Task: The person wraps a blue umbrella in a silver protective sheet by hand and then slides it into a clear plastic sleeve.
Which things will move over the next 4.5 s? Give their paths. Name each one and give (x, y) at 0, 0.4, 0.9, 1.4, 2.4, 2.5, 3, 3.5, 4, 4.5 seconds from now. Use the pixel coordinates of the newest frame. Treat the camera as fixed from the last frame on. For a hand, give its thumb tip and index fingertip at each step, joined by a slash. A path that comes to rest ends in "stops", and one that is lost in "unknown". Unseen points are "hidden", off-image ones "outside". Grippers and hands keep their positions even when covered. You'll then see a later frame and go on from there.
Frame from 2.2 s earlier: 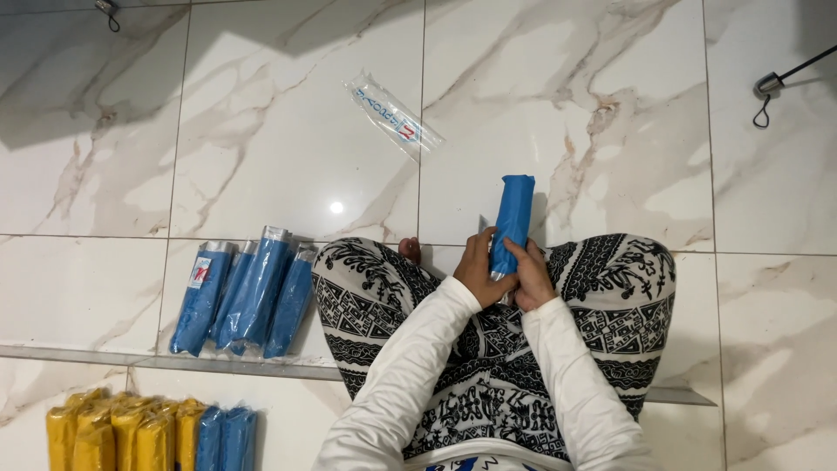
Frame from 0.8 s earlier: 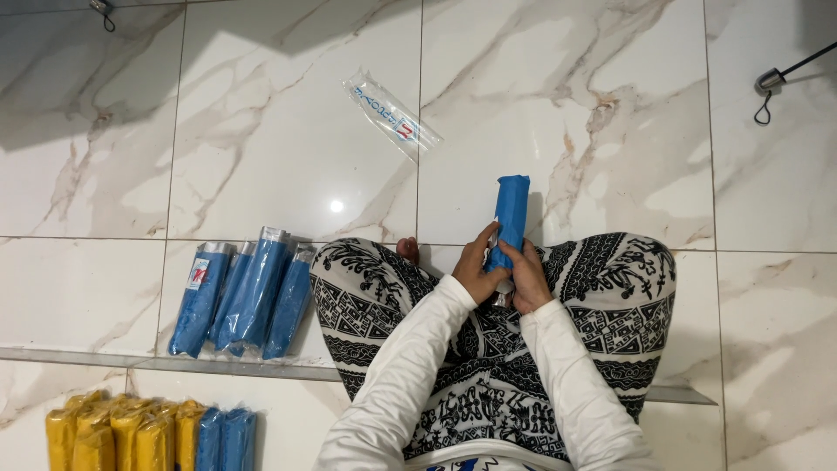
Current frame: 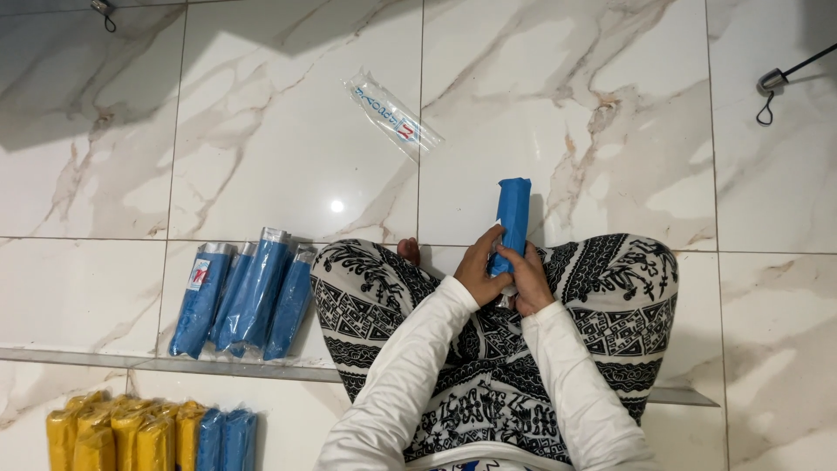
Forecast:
blue folded umbrella: (510, 239) (510, 239) (509, 239) (476, 252) (479, 256) (476, 256) (477, 259) (472, 253) (478, 251) (484, 252)
left hand: (505, 277)/(501, 229) (508, 277)/(504, 230) (505, 257)/(491, 220) (488, 231)/(463, 217) (488, 243)/(478, 228) (487, 240)/(476, 229) (489, 252)/(484, 236) (487, 249)/(470, 232) (497, 255)/(480, 238) (510, 264)/(493, 242)
right hand: (499, 243)/(511, 238) (500, 244)/(511, 239) (497, 248)/(507, 238) (476, 272)/(476, 248) (485, 270)/(479, 270) (474, 266)/(475, 265) (488, 268)/(475, 276) (484, 279)/(501, 260) (480, 276)/(499, 259) (482, 279)/(491, 273)

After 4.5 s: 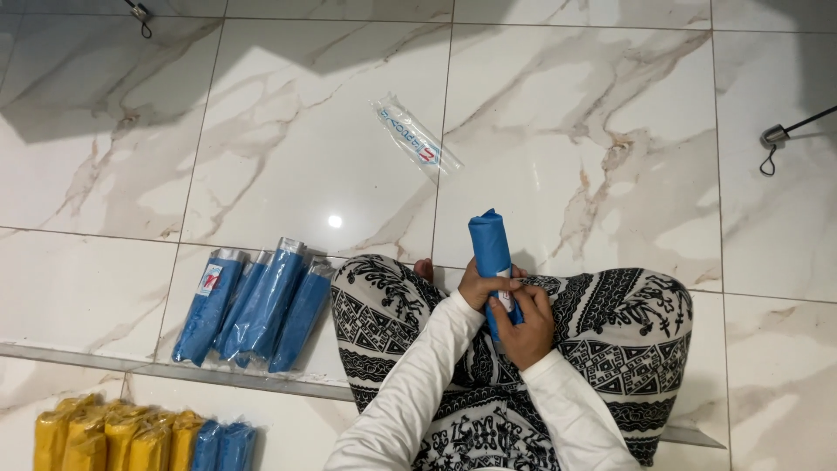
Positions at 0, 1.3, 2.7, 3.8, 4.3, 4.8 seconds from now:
blue folded umbrella: (497, 272) (488, 272) (501, 271) (517, 234) (521, 203) (519, 195)
clear printed plastic sleeve: (416, 136) (416, 136) (416, 136) (416, 136) (416, 136) (467, 82)
left hand: (521, 285)/(505, 263) (509, 274)/(491, 258) (525, 266)/(497, 244) (539, 233)/(506, 226) (519, 185)/(492, 184) (460, 148)/(441, 158)
right hand: (493, 298)/(503, 292) (496, 292)/(504, 291) (493, 289)/(514, 267) (504, 250)/(530, 234) (510, 211)/(534, 207) (505, 196)/(524, 199)

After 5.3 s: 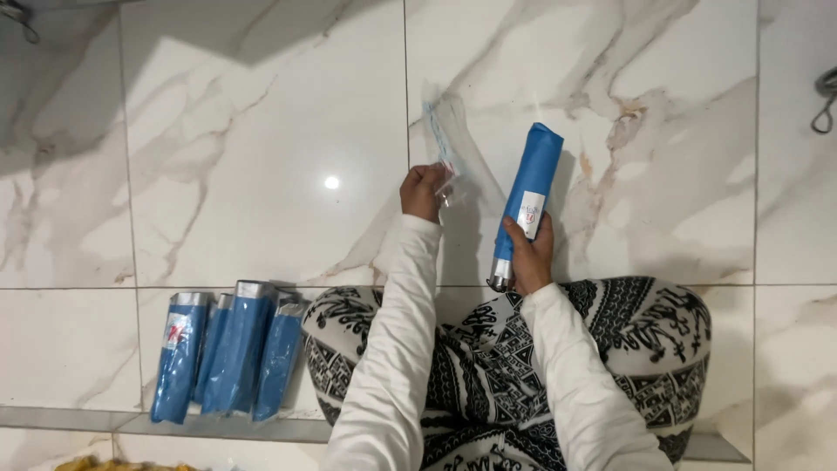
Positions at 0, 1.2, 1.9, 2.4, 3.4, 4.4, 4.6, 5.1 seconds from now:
blue folded umbrella: (524, 207) (497, 303) (498, 330) (488, 345) (546, 430) (522, 393) (519, 387) (513, 381)
clear printed plastic sleeve: (442, 141) (459, 282) (433, 281) (424, 280) (438, 291) (472, 256) (461, 260) (456, 237)
left hand: (443, 169)/(438, 174) (445, 262)/(440, 261) (405, 271)/(417, 241) (397, 274)/(414, 241) (412, 276)/(445, 246) (512, 349)/(514, 299) (519, 352)/(529, 324) (470, 303)/(494, 272)
right hand: (505, 217)/(527, 209) (475, 334)/(498, 297) (498, 334)/(485, 336) (491, 353)/(485, 353) outside/(560, 406) (509, 427)/(536, 362) (506, 417)/(537, 357) (500, 419)/(524, 353)

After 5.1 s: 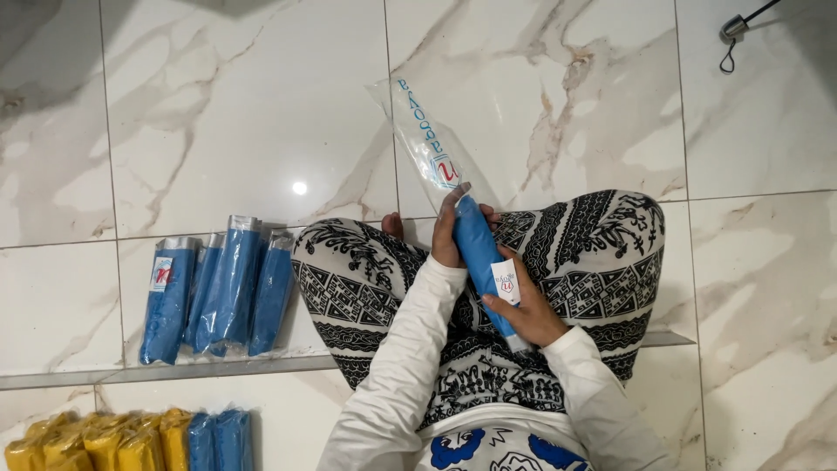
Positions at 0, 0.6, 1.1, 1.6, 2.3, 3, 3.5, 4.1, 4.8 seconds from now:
blue folded umbrella: (489, 270) (488, 257) (479, 272) (492, 262) (491, 264) (489, 258) (480, 249) (470, 233) (488, 217)
clear printed plastic sleeve: (430, 145) (457, 150) (434, 139) (477, 150) (455, 165) (461, 170) (448, 174) (449, 187) (480, 202)
left hand: (446, 205)/(465, 185) (485, 225)/(485, 217) (451, 204)/(457, 185) (459, 218)/(476, 203) (490, 237)/(497, 226) (501, 242)/(498, 224) (496, 232)/(480, 216) (490, 230)/(475, 214) (512, 249)/(499, 231)
right hand: (480, 295)/(497, 244) (479, 278)/(499, 229) (468, 300)/(489, 244) (473, 295)/(492, 253) (469, 292)/(491, 247) (494, 270)/(502, 243) (491, 268)/(500, 244) (486, 279)/(504, 246) (487, 275)/(515, 243)

